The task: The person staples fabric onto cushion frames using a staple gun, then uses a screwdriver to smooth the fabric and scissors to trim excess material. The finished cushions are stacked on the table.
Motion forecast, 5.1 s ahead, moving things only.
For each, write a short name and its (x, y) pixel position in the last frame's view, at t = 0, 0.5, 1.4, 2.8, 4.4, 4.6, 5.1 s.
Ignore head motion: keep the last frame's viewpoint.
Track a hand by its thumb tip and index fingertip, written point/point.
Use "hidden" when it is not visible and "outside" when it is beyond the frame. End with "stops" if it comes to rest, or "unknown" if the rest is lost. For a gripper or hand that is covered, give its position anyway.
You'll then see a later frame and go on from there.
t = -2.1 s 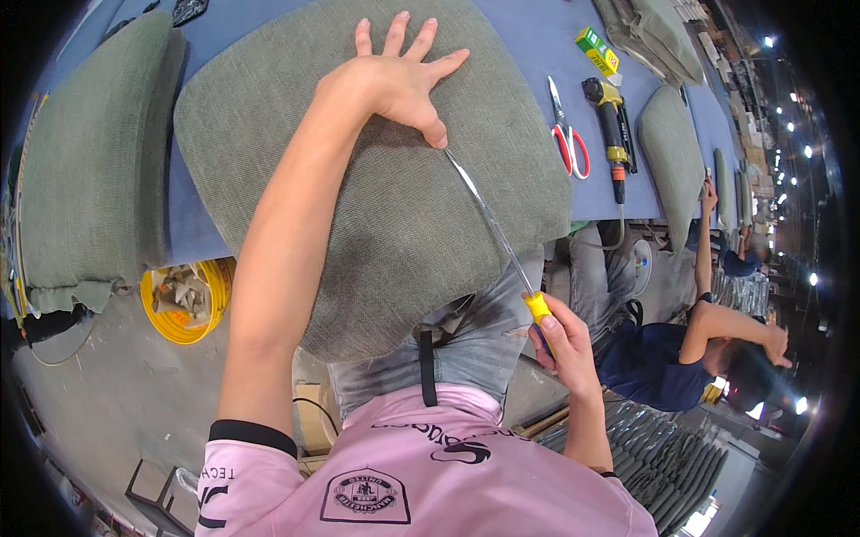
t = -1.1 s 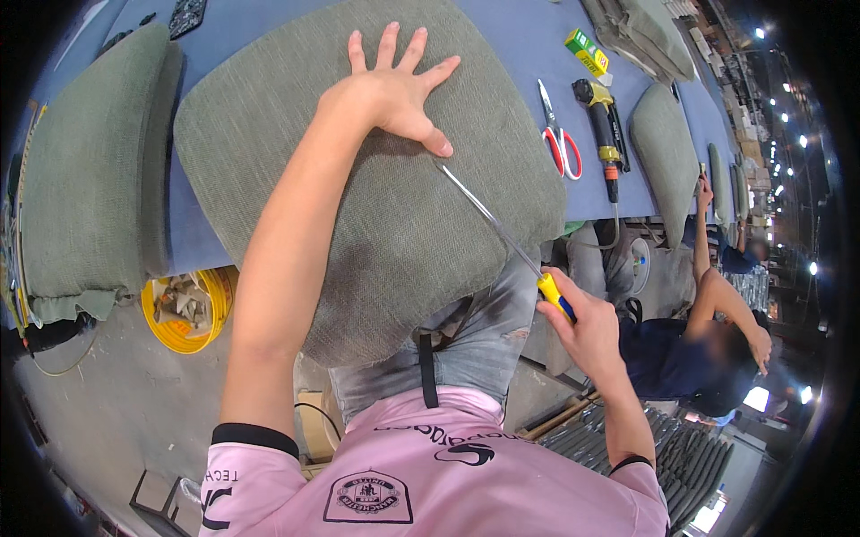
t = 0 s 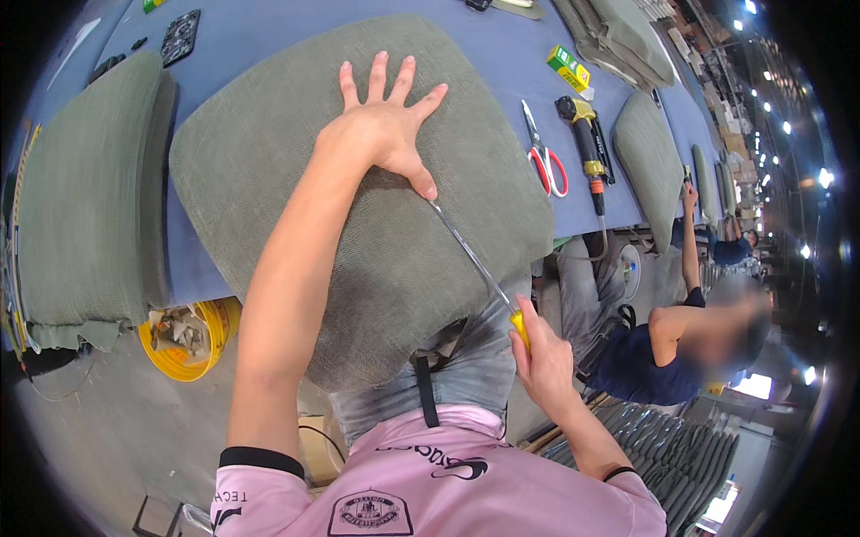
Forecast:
grey-green fabric cushion: (370, 199) (386, 192) (381, 199) (375, 192) (389, 188) stops
yellow-handled screwdriver: (493, 285) (509, 288) (535, 275) (551, 269) (564, 157) (560, 129) (558, 123)
left hand: (421, 199)/(439, 89) (434, 204)/(457, 123) (463, 135)/(479, 113) (477, 142)/(478, 109) (449, 60)/(445, 64) (451, 69)/(446, 74) (338, 28)/(337, 28)
right hand: (513, 338)/(522, 295) (505, 331)/(524, 299) (533, 322)/(527, 287) (545, 312)/(548, 273) (565, 202)/(585, 192) (570, 173)/(587, 165) (560, 178)/(571, 165)

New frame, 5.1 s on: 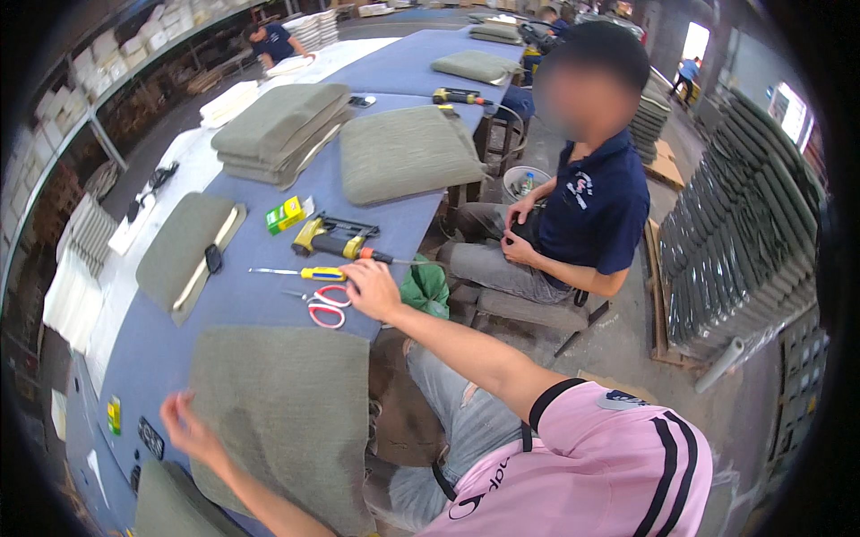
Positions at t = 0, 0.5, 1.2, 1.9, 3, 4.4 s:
grey-green fabric cushion: (282, 419) (282, 419) (194, 412) (251, 373) (282, 429) (208, 384)
left hand: (181, 402)/(182, 399) (287, 512)/(290, 515) (254, 515)/(251, 513) (376, 452)/(309, 459) outside/(340, 525) outside/(164, 531)
right hand: (351, 284)/(346, 269) (349, 288)/(343, 274) (359, 311)/(355, 276) (374, 498)/(321, 430) (367, 358)/(368, 363) (137, 412)/(175, 425)

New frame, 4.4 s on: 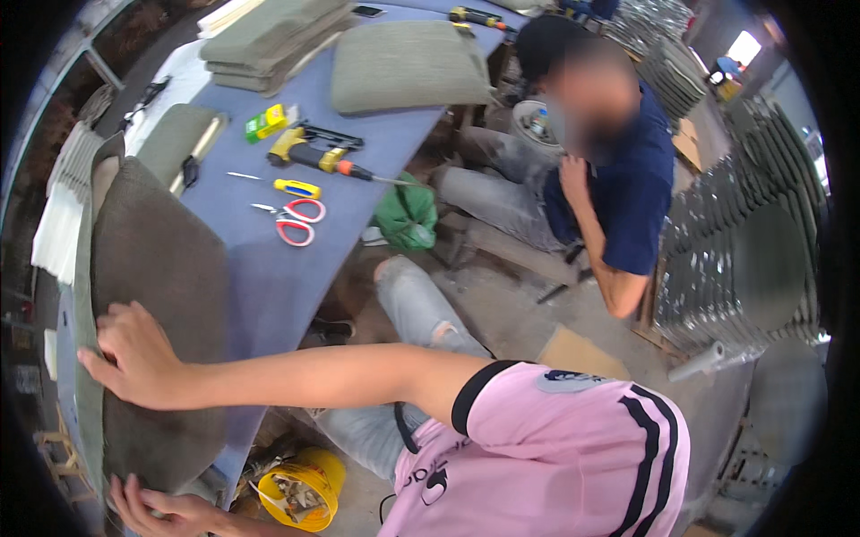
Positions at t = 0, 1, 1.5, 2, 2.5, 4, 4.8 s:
grey-green fabric cushion: (155, 315) (137, 354) (158, 324) (154, 332) (157, 359) (138, 386) (248, 309)
red and white scissors: (290, 217) (290, 217) (290, 217) (290, 217) (290, 217) (298, 222) (400, 187)
yellow and black staple gun: (314, 150) (314, 150) (319, 137) (266, 143) (143, 352) (327, 158) (327, 158)
left hand: (139, 496)/(119, 478) (76, 333)/(78, 325) (94, 318)/(82, 283) (95, 329)/(82, 290) (111, 359)/(84, 304) (114, 447)/(72, 444) (358, 350)/(290, 326)
right hand: (86, 356)/(123, 363) (117, 316)/(127, 309) (318, 147)/(313, 115) (248, 154)/(244, 120) (156, 386)/(107, 326) (314, 217)/(322, 206) (417, 187)/(412, 172)

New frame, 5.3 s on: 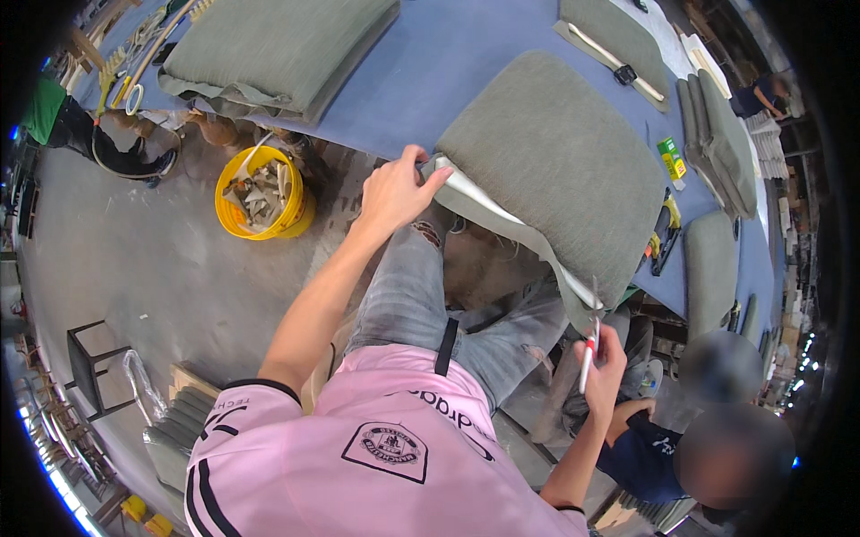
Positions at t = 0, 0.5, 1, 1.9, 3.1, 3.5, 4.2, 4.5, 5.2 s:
grey-green fabric cushion: (554, 181) (557, 184) (558, 183) (558, 185) (562, 192) (563, 195) (561, 206) stops
red and white scissors: (591, 338) (531, 298) (530, 282) (536, 306) (453, 303) (450, 299) (451, 344) (451, 344) (439, 334)
left hand: (435, 165)/(426, 163) (474, 260)/(457, 266) (474, 263)/(464, 264) (444, 263)/(437, 266) (442, 258)/(449, 253) (438, 257)/(444, 254) (411, 230)/(411, 227) (437, 270)/(418, 282) (435, 271)/(415, 283)
right hand: (577, 345)/(592, 335) (518, 311)/(544, 303) (515, 293)/(542, 283) (519, 313)/(539, 314) (441, 301)/(450, 324) (440, 302)/(452, 321) (444, 350)/(457, 364) (445, 345)/(451, 359) (440, 342)/(434, 344)

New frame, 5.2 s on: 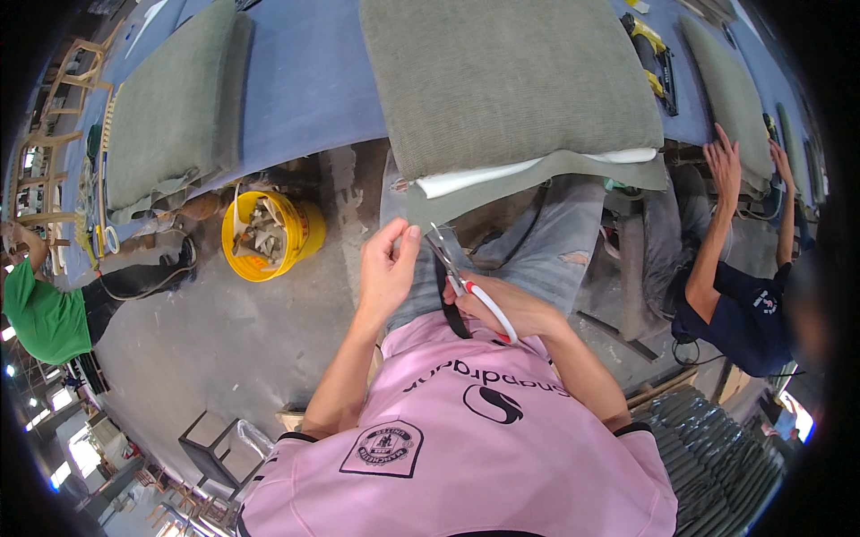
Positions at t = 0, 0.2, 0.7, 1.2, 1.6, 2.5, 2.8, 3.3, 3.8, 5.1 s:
grey-green fabric cushion: (513, 87) (514, 84) (511, 85) (512, 81) (512, 58) (512, 58) (512, 58) (505, 34) outside outside
red and white scissors: (462, 285) (448, 259) (452, 266) (443, 257) (477, 272) (570, 268) (562, 252) (585, 257) (666, 289) (681, 124)
left hand: (415, 229)/(403, 250) (416, 231)/(405, 249) (416, 234)/(405, 246) (417, 235)/(407, 246) (322, 241)/(324, 253) (219, 113)/(239, 83) (500, 157)/(508, 146) (606, 158)/(612, 151) (669, 1)/(660, 2) unknown
right hand: (458, 297)/(458, 299) (443, 278)/(444, 281) (443, 281)/(454, 296) (430, 266)/(442, 284) (462, 282)/(477, 292) (551, 270)/(543, 288) (560, 246)/(528, 263) (583, 249)/(551, 265) (645, 294)/(637, 276) (656, 139)/(680, 127)

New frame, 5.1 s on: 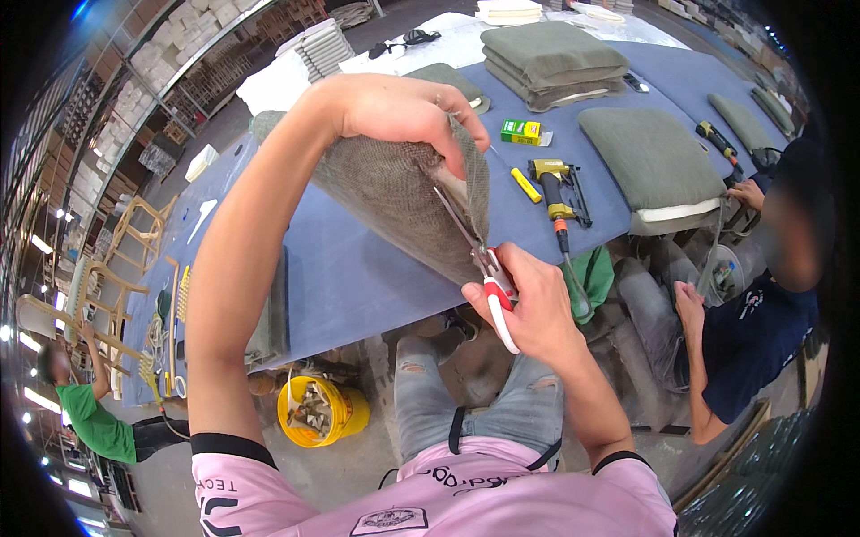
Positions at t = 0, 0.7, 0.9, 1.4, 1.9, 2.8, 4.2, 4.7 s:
grey-green fabric cushion: (390, 188) (398, 187) (400, 186) (411, 182) (419, 177) (483, 172) (394, 271) (399, 270)
red and white scissors: (486, 271) (478, 258) (477, 252) (487, 236) (501, 211) (596, 317) (536, 367) (554, 384)
left hand: (445, 180)/(461, 152) (448, 177)/(476, 149) (453, 175)/(475, 154) outside/(558, 81) outside/(565, 61) (506, 238)/(490, 199) (464, 306)/(478, 284) (486, 295)/(492, 291)
right hand: (462, 295)/(494, 271) (453, 281)/(478, 260) (447, 263)/(481, 251) (469, 242)/(490, 238) (473, 221)/(497, 220) (577, 311)/(575, 323) (515, 368)/(521, 374) (537, 383)/(542, 392)

